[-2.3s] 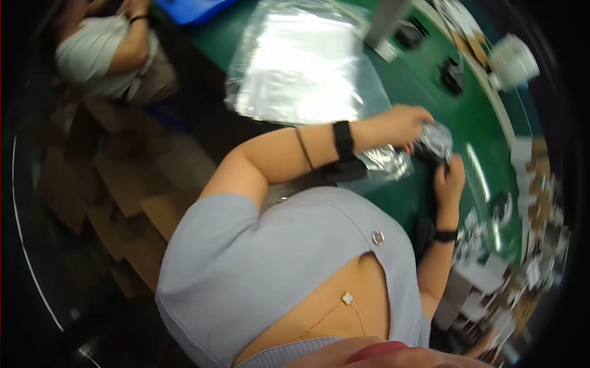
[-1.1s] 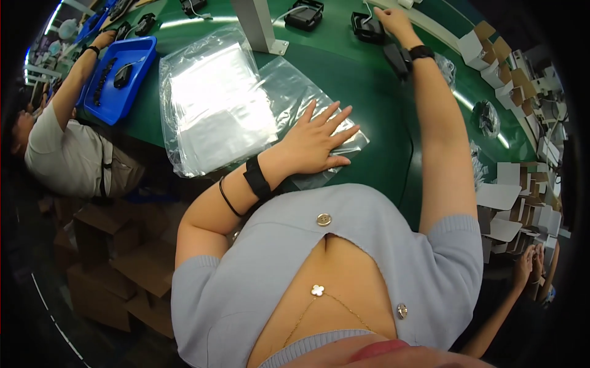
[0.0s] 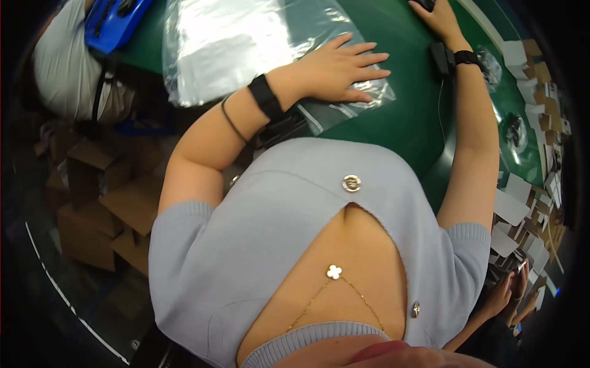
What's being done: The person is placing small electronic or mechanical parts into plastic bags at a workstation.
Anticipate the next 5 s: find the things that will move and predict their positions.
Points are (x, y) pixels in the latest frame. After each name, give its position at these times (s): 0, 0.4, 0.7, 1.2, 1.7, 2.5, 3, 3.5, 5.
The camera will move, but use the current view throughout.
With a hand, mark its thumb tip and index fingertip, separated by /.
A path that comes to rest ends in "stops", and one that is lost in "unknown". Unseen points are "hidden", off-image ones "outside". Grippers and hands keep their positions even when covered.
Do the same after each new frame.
black device with bracket: (425, 5) (454, 30) (443, 80) (426, 104) (431, 104) (411, 111) (398, 115) (416, 112) (406, 78)
clear plastic bag: (339, 60) (345, 75) (346, 74) (350, 73) (349, 89) (354, 91) (359, 94) (410, 80) (417, 95)
left hand: (370, 96)/(389, 72) (370, 109)/(377, 85) (357, 106)/(351, 90) (366, 87)/(354, 82) (363, 93)/(354, 91) (358, 79)/(351, 86) (372, 79)/(371, 72) (395, 107)/(395, 106) (378, 41)/(370, 26)
right hand: (420, 2)/outside (467, 26)/(449, 18) (469, 77)/(436, 53) (463, 102)/(418, 71) (473, 115)/(425, 70) (439, 110)/(406, 80) (415, 128)/(391, 85) (436, 93)/(404, 68) (391, 94)/(428, 69)

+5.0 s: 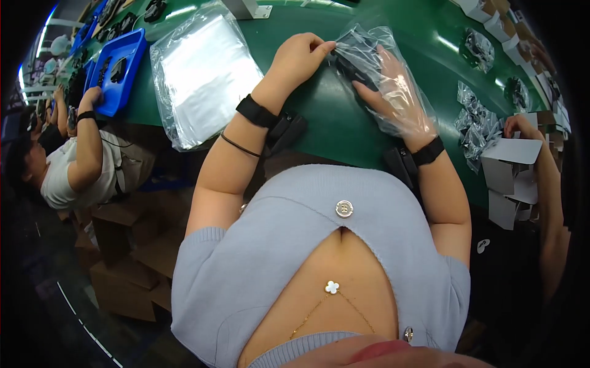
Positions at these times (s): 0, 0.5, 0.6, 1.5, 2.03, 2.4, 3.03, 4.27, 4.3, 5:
black device with bracket: (358, 63) (370, 38) (378, 32) (380, 31) (375, 40) (368, 45) (369, 58) (364, 75) (363, 73) (392, 31)
clear plastic bag: (380, 75) (385, 52) (394, 47) (397, 48) (390, 52) (384, 59) (382, 63) (386, 75) (385, 72) (390, 30)
left hand: (326, 43)/(316, 33) (324, 44)/(319, 44) (321, 40)/(318, 40) (343, 10)/(338, 21) (334, 28)/(332, 39) (324, 44)/(322, 55) (317, 70)/(311, 73) (346, 74)/(344, 53) (342, 72)/(338, 48) (357, 65)/(350, 42)
right hand: (358, 85)/(379, 47) (367, 59)/(392, 31) (372, 54)/(398, 30) (378, 51)/(400, 25) (374, 60)/(395, 33) (362, 64)/(386, 34) (427, 89)/(419, 75) (428, 68)/(428, 70) (422, 58)/(422, 61) (402, 25)/(392, 30)

